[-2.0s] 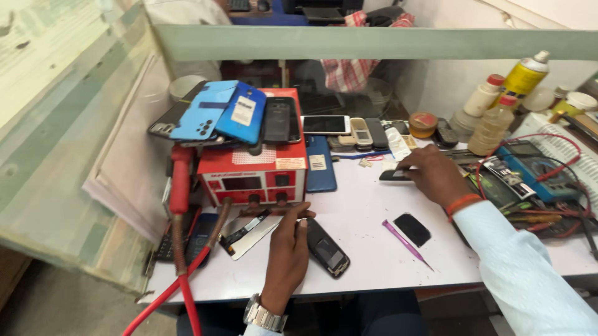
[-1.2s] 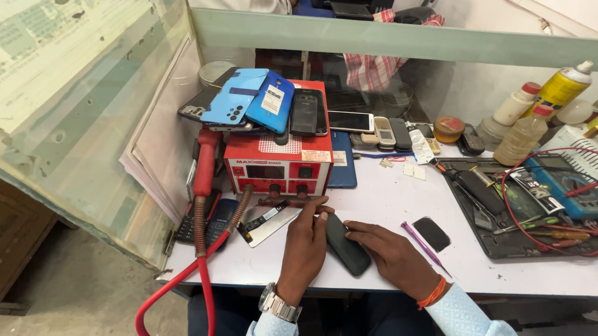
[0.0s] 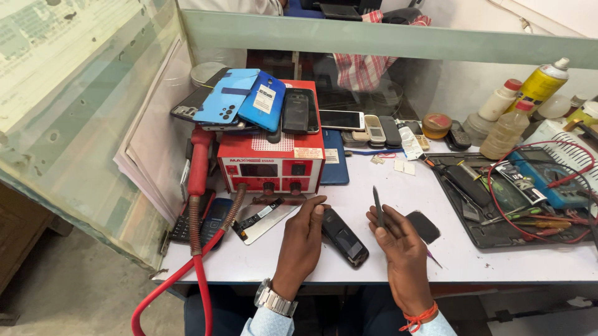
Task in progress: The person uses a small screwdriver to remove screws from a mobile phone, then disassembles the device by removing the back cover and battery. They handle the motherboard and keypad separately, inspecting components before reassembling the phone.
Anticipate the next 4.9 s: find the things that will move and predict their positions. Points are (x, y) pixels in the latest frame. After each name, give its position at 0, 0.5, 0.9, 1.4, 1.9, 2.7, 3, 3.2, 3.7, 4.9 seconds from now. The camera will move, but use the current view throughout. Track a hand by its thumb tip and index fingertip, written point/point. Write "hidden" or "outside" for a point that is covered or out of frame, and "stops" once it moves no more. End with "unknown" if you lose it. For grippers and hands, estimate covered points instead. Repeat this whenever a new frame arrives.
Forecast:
dark green phone back cover: (377, 207) (366, 219) (336, 213) (348, 218) (353, 220) (340, 236) (342, 230) (340, 229) (340, 232) (347, 230)
left hand: (321, 205)/(325, 199) (318, 204)/(324, 196) (313, 205)/(320, 195) (316, 210)/(321, 199) (315, 209)/(321, 199) (324, 216)/(321, 198) (323, 221)/(320, 194) (336, 232)/(335, 212) (339, 236)/(339, 222) (339, 235)/(340, 222)
right hand: (379, 228)/(382, 208) (360, 239)/(365, 200) (355, 239)/(330, 232) (357, 227)/(357, 216) (355, 233)/(361, 209) (332, 248)/(342, 227) (337, 240)/(338, 233) (339, 239)/(342, 221) (338, 239)/(340, 224) (353, 234)/(343, 220)

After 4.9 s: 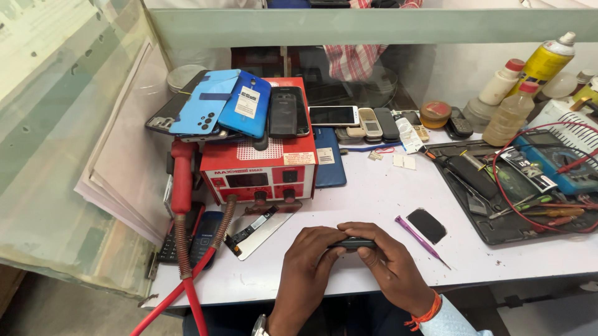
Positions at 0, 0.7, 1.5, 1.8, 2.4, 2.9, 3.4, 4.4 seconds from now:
dark green phone back cover: (351, 244) (353, 250) (341, 245) (338, 242) (344, 247) (339, 245) (330, 245) (327, 233)
dark green keypad phone: (351, 244) (353, 250) (341, 245) (338, 242) (344, 247) (339, 245) (330, 245) (327, 233)
left hand: (343, 251)/(343, 236) (346, 257)/(347, 238) (337, 253)/(335, 236) (335, 247)/(333, 236) (341, 258)/(340, 241) (330, 251)/(332, 237) (331, 251)/(329, 235) (317, 236)/(318, 228)
right hand: (358, 248)/(347, 232) (353, 263)/(353, 241) (349, 249)/(337, 235) (344, 246)/(336, 233) (346, 251)/(336, 230) (336, 253)/(331, 230) (331, 252)/(336, 233) (339, 239)/(338, 218)

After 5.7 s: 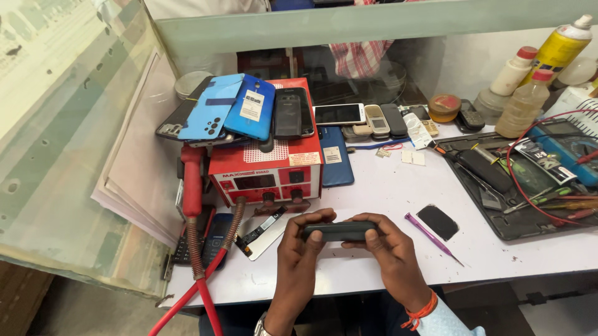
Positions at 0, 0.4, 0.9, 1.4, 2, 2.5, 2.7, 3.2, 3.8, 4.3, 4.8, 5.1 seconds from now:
dark green phone back cover: (339, 231) (327, 231) (339, 236) (331, 247) (336, 261) (351, 280) (365, 225) hidden hidden hidden hidden hidden
dark green keypad phone: (339, 231) (325, 230) (332, 235) (322, 244) (327, 253) (343, 269) (359, 219) (355, 167) (363, 174) stops
black phone body with rear housing: (484, 172) (484, 172) (484, 172) (484, 172) (484, 172) (484, 172) (484, 172) (484, 172) (478, 163) (472, 160) (404, 165) (400, 143)
black phone front housing with keypad: hidden hidden hidden hidden hidden hidden hidden hidden hidden hidden (409, 166) (406, 142)
left hand: (322, 232)/(324, 224) (300, 224)/(309, 213) (337, 242)/(322, 217) (288, 225)/(313, 226) (307, 239)/(329, 241) (310, 234)/(318, 244) (306, 232)/(313, 236) (312, 233)/(317, 239) (315, 231)/(318, 234) (316, 231)/(319, 234) (329, 232)/(325, 231) (372, 211)/(352, 202)
right hand: (369, 229)/(353, 222) (350, 245)/(352, 210) (344, 245)/(348, 216) (333, 270)/(337, 228) (333, 270)/(334, 245) (340, 254)/(337, 240) (369, 211)/(376, 202) (367, 193)/(355, 171) (482, 173)/(495, 157) (468, 170)/(484, 156) (390, 162)/(388, 148) (402, 133)/(394, 126)

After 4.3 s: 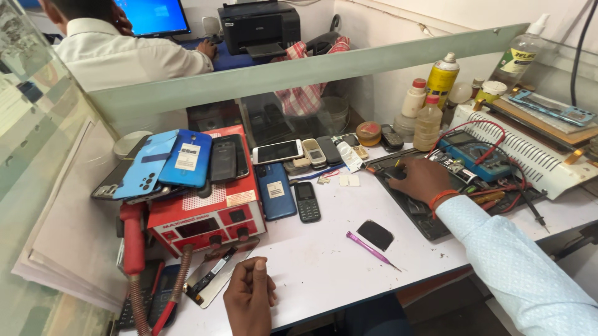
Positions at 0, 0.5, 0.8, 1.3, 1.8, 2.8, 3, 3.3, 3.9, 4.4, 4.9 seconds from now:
dark green keypad phone: (307, 202) (307, 202) (307, 202) (310, 193) (307, 195) (215, 158) stops
black phone body with rear housing: (397, 175) (339, 188) (335, 168) (345, 145) (342, 144) (319, 175) (320, 174) (319, 185) (319, 189) (316, 177) (302, 182)
black phone front housing with keypad: hidden (340, 188) (336, 167) (348, 144) (343, 143) (320, 174) (320, 172) (317, 182) (317, 187) (315, 175) (300, 180)
left hand: (262, 261)/(267, 264) (275, 261)/(273, 260) (312, 233)/(295, 228) (331, 202)/(310, 198) (323, 200)/(306, 208) (302, 149)/(297, 132) (304, 165)/(297, 147) (321, 192)/(297, 162) (322, 202)/(311, 175) (326, 178)/(309, 168) (310, 178)/(295, 168)
right hand: (391, 183)/(402, 170) (322, 187)/(320, 174) (329, 160)/(324, 154) (344, 142)/(354, 125) (336, 147)/(350, 123) (318, 160)/(306, 165) (318, 157)/(307, 166) (312, 168)/(300, 177) (312, 170)/(301, 180) (329, 147)/(310, 165) (307, 168)/(300, 172)

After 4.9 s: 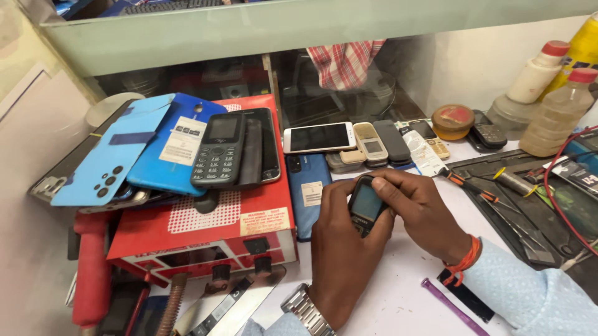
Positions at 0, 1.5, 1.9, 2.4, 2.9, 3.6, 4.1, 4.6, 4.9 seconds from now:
black phone body with rear housing: (365, 205) (410, 201) (442, 178) (453, 172) (402, 210) (374, 209) (368, 213) (370, 209) (367, 194)
black phone front housing with keypad: (365, 205) (348, 218) (349, 213) (343, 210) (369, 251) stops
blue phone motherboard: hidden (411, 203) (442, 179) (453, 173) (402, 211) (375, 208) (371, 213) (376, 214) (379, 213)
left hand: (389, 209)/(359, 184) (340, 197)/(333, 173) (356, 227)/(339, 176) (350, 228)/(335, 178) (343, 211)/(327, 176) (346, 194)/(397, 208) (347, 194)/(388, 220) (352, 199)/(393, 224) (346, 194)/(382, 225)
right hand: (378, 182)/(361, 185) (410, 163)/(394, 163) (462, 139)/(444, 144) (483, 136)/(466, 132) (398, 169)/(383, 171) (394, 177)/(381, 154) (385, 194)/(373, 175) (387, 189)/(384, 177) (381, 203)/(395, 177)

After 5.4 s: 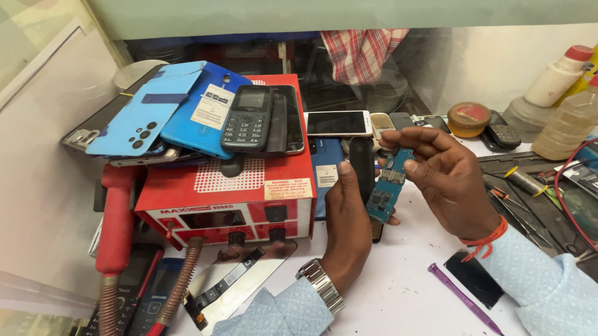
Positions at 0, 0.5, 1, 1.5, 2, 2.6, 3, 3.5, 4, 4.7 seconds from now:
black phone body with rear housing: (362, 166) (342, 166) (349, 164) (349, 177) (358, 187) (362, 175) stops
blue phone motherboard: (390, 185) (382, 177) (387, 173) (440, 148) (407, 155) (402, 187) (405, 186) (401, 193) stops
left hand: (344, 163)/(385, 170) (371, 174)/(365, 165) (353, 165)/(377, 170) (331, 166)/(368, 169) (334, 175)/(381, 183) (368, 169)/(386, 188) (389, 181)/(390, 189) (392, 180)/(389, 191) stops
right hand: (410, 164)/(402, 134) (401, 163)/(397, 129) (409, 153)/(398, 159) (473, 132)/(458, 141) (424, 132)/(420, 146) (414, 163)/(412, 175) (413, 161)/(408, 172) (408, 169)/(406, 176) (412, 166)/(408, 175) (417, 165)/(411, 182)

